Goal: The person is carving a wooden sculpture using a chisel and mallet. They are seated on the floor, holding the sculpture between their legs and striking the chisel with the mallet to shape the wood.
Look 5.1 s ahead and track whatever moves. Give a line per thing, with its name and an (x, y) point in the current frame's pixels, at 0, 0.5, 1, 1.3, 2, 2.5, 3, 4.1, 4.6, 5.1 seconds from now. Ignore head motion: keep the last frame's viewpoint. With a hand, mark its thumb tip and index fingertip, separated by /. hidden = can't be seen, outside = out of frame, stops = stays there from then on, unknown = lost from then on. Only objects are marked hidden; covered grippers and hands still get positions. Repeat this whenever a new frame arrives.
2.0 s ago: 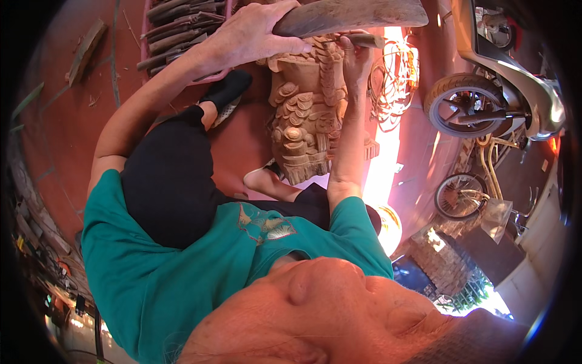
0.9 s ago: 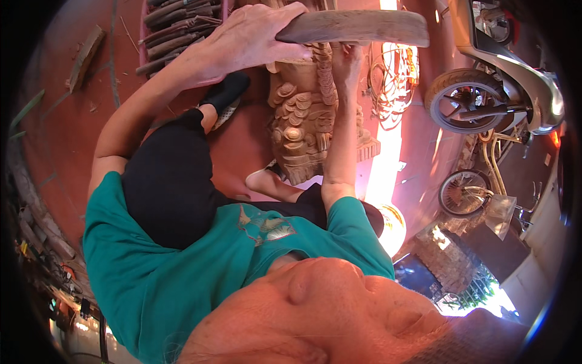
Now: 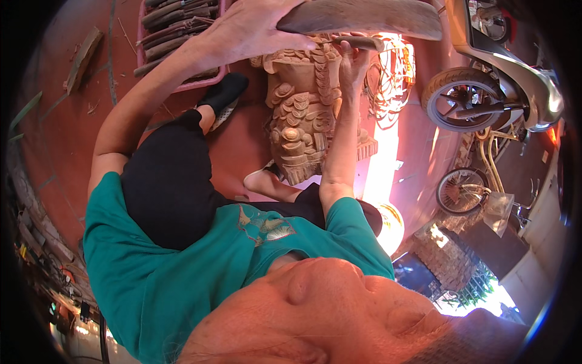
long wooden mallet stick: (326, 15) (340, 26) (311, 12) (315, 13) (322, 8) outside outside (259, 24) (251, 36) (251, 36)
wooden-handled chisel: (353, 41) (352, 45) (357, 48) (357, 44) (349, 32) (347, 25) (345, 17) (368, 64) (365, 57) (361, 48)
left hand: (309, 43)/(298, 10) (315, 50)/(312, 14) (296, 38)/(283, 9) (298, 36)/(278, 9) (306, 33)/(288, 4) (310, 18)/outside (329, 6)/outside (262, 41)/(252, 36) (254, 52)/(244, 46) (253, 53)/(243, 46)
right hand: (343, 41)/(352, 32) (338, 40)/(345, 34) (354, 46)/(366, 38) (351, 42)/(364, 33) (358, 27)/(358, 21) (348, 23)/(349, 16) (337, 20)/(340, 11) (374, 60)/(377, 62) (367, 51)/(372, 48) (350, 43)/(357, 37)

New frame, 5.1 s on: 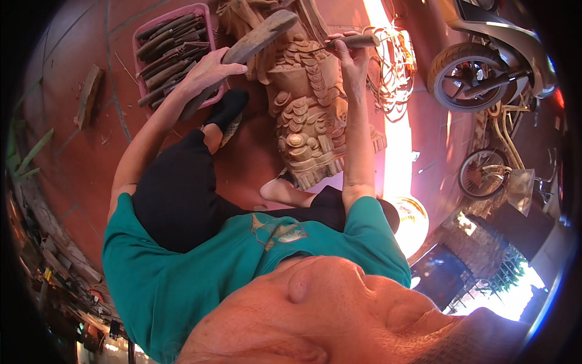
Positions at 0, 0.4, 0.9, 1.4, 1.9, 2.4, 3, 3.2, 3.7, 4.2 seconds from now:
long wooden mallet stick: (240, 52) (242, 53) (274, 35) (275, 34) (287, 30) (322, 32) (333, 43) (315, 37) (290, 20) (292, 17)
wooden-handled chisel: (347, 43) (344, 48) (345, 50) (346, 54) (346, 53) (348, 55) (352, 55) (353, 55) (342, 50) (330, 48)
left hand: (245, 68)/(236, 62) (246, 69)/(237, 61) (278, 61)/(272, 34) (278, 62)/(273, 33) (279, 60)/(275, 27) (308, 64)/(310, 23) (310, 67)/(312, 31) (296, 58)/(296, 25) (276, 46)/(269, 15) (282, 49)/(272, 14)
right hand: (336, 40)/(342, 33) (330, 49)/(340, 38) (330, 51)/(340, 40) (328, 56)/(339, 45) (326, 54)/(339, 44) (325, 50)/(329, 46) (324, 53)/(331, 42) (335, 49)/(344, 40) (322, 48)/(329, 42) (312, 50)/(321, 42)

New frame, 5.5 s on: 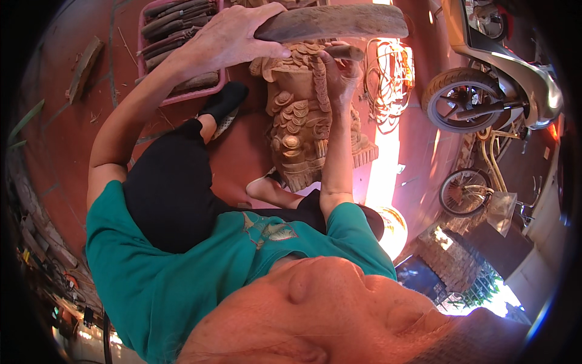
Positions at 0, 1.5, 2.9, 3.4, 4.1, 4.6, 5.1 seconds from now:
long wooden mallet stick: (298, 25) (285, 20) (265, 31) (257, 32) (240, 38) stops
wooden-handled chisel: (338, 52) (329, 43) (345, 46) (308, 33) (293, 36) stops
left hand: (284, 53)/(284, 18) (274, 48)/(270, 19) (266, 62)/(257, 34) (263, 59)/(253, 29) (252, 60)/(241, 35) (254, 56)/(246, 33) (256, 61)/(249, 44)
right hand: (320, 53)/(329, 46) (310, 46)/(320, 38) (338, 44)/(347, 34) (301, 46)/(306, 32) (292, 53)/(292, 30) stops

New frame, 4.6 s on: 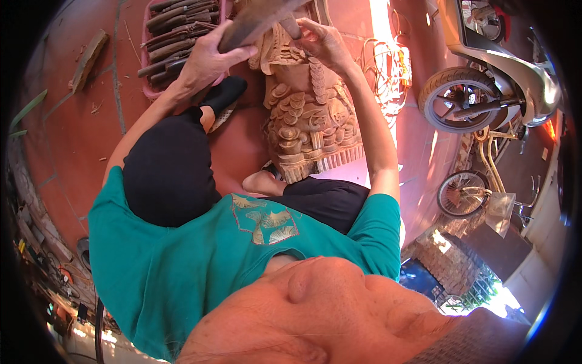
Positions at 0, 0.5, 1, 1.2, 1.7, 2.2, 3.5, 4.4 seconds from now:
long wooden mallet stick: (242, 29) (241, 33) (254, 31) (267, 39) (267, 33) (279, 33) (295, 37) (293, 31)
wooden-handled chisel: (291, 27) (290, 30) (316, 35) (312, 42) (319, 39) (330, 44) (333, 51) (345, 46)
left hand: (252, 46)/(246, 26) (254, 51)/(248, 37) (264, 54)/(256, 34) (267, 61)/(259, 40) (267, 59)/(259, 39) (275, 62)/(269, 35) (284, 63)/(279, 33) (288, 59)/(281, 30)
right hand: (291, 43)/(292, 23) (292, 45)/(293, 26) (308, 47)/(311, 37) (307, 47)/(311, 37) (312, 48)/(313, 37) (323, 51)/(323, 39) (322, 53)/(322, 44) (327, 50)/(333, 42)

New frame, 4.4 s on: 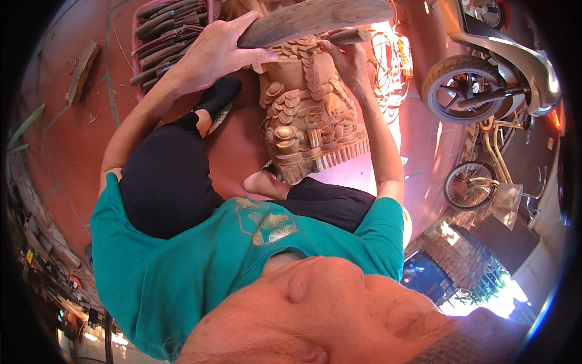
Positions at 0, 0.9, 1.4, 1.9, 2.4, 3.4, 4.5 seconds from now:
long wooden mallet stick: (278, 26) (288, 32) (278, 22) (320, 16) (319, 14) (335, 31) (353, 49)
wooden-handled chisel: (339, 38) (335, 45) (349, 42) (336, 40) (330, 24) (351, 43) (340, 48)
left hand: (275, 56)/(267, 26) (279, 56)/(271, 26) (270, 50)/(259, 16) (302, 46)/(299, 2) (306, 43)/(296, 10) (325, 60)/(332, 24) (330, 65)/(338, 28)
right hand: (320, 43)/(326, 35) (333, 41)/(336, 32) (335, 44)/(338, 34) (319, 44)/(321, 35) (318, 25)/(321, 20) (337, 39)/(348, 34) (335, 40)/(344, 35)

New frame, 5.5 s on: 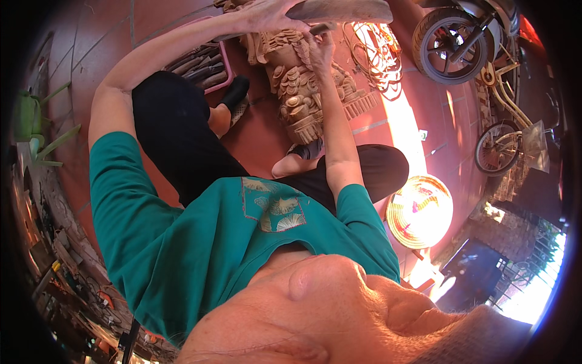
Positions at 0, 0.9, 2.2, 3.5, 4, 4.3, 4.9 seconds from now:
long wooden mallet stick: (316, 10) (302, 20) (297, 18) (288, 13) (289, 14) (285, 13) (214, 26)
wooden-handled chisel: (317, 30) (310, 33) (307, 32) (303, 27) (304, 28) (302, 26) (293, 16)
left hand: (304, 30)/outside (288, 38)/(285, 13) (281, 36)/(278, 6) (275, 32)/(270, 6) (277, 32)/(272, 5) (272, 31)/(268, 6) (294, 0)/outside
right hand: (303, 31)/(311, 26) (300, 32)/(305, 24) (297, 32)/(302, 25) (292, 30)/(298, 25) (295, 30)/(300, 27) (294, 30)/(299, 27) (288, 24)/(293, 16)

